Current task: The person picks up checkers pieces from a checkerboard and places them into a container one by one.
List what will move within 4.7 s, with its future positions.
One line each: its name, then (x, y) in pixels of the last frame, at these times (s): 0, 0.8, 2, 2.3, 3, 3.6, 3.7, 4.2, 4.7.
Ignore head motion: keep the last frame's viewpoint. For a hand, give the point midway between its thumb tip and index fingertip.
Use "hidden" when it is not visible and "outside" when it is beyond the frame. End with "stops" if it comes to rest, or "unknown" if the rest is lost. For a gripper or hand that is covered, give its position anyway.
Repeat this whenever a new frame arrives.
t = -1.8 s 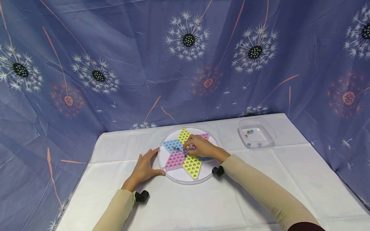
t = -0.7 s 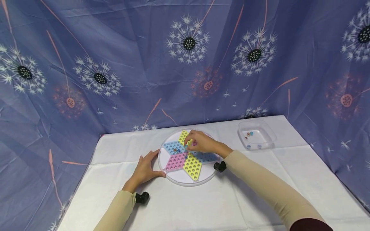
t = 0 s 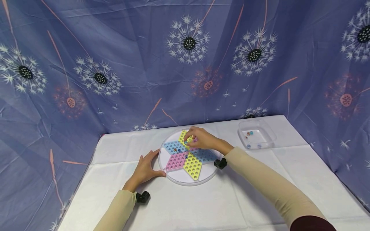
light blue marble: (186, 143) (196, 139) (238, 127) (244, 127) (246, 127) (246, 129) (245, 129) (246, 129) hidden
right hand: (189, 144) (200, 140) (242, 127) (248, 127) stops

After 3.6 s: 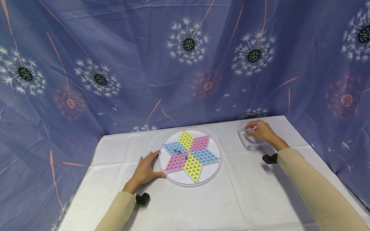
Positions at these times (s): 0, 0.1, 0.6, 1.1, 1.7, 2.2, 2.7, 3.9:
light blue marble: (246, 130) (246, 130) (246, 130) hidden hidden (249, 140) stops
right hand: (249, 131) (249, 131) (249, 131) (249, 130) (249, 129) (247, 126) (244, 124) (223, 128)

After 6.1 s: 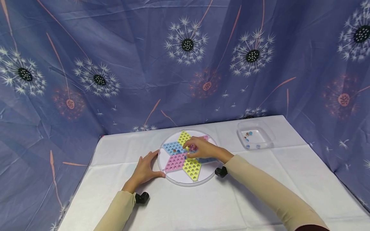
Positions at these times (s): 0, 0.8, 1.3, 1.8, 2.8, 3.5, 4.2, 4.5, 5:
dark blue marble: (186, 157) (185, 157) (185, 157) (185, 157) (186, 145) (188, 141) (207, 132) (218, 128) (233, 125)
right hand: (188, 154) (188, 159) (188, 159) (188, 159) (189, 145) (192, 143) (211, 133) (221, 129) (237, 126)

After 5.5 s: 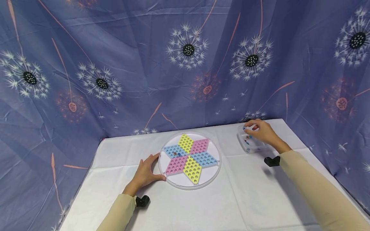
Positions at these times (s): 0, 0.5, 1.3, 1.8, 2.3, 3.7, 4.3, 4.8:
dark blue marble: (244, 128) (245, 130) (245, 133) (244, 134) (252, 144) stops
right hand: (248, 129) (249, 131) (249, 134) (248, 135) (248, 134) (246, 128) (234, 126) (219, 128)

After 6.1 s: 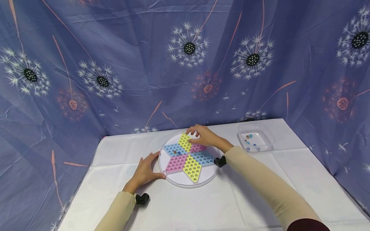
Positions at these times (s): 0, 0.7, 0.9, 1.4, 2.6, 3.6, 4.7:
dark blue marble: (179, 153) (179, 153) (179, 153) (179, 153) (180, 146) (196, 137) (227, 124)
right hand: (190, 138) (181, 150) (181, 152) (181, 155) (183, 148) (199, 137) (231, 125)

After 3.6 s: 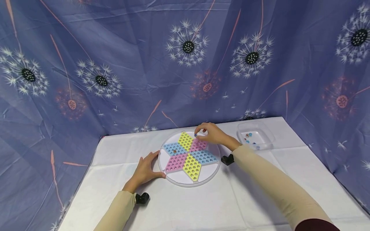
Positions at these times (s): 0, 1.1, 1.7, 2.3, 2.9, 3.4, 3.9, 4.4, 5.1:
dark blue marble: (195, 136) (227, 123) (241, 123) (243, 127) (244, 130) (244, 132) (243, 133) (242, 133) hidden
right hand: (199, 136) (231, 124) (245, 124) (247, 127) (248, 130) (248, 132) (246, 133) stops

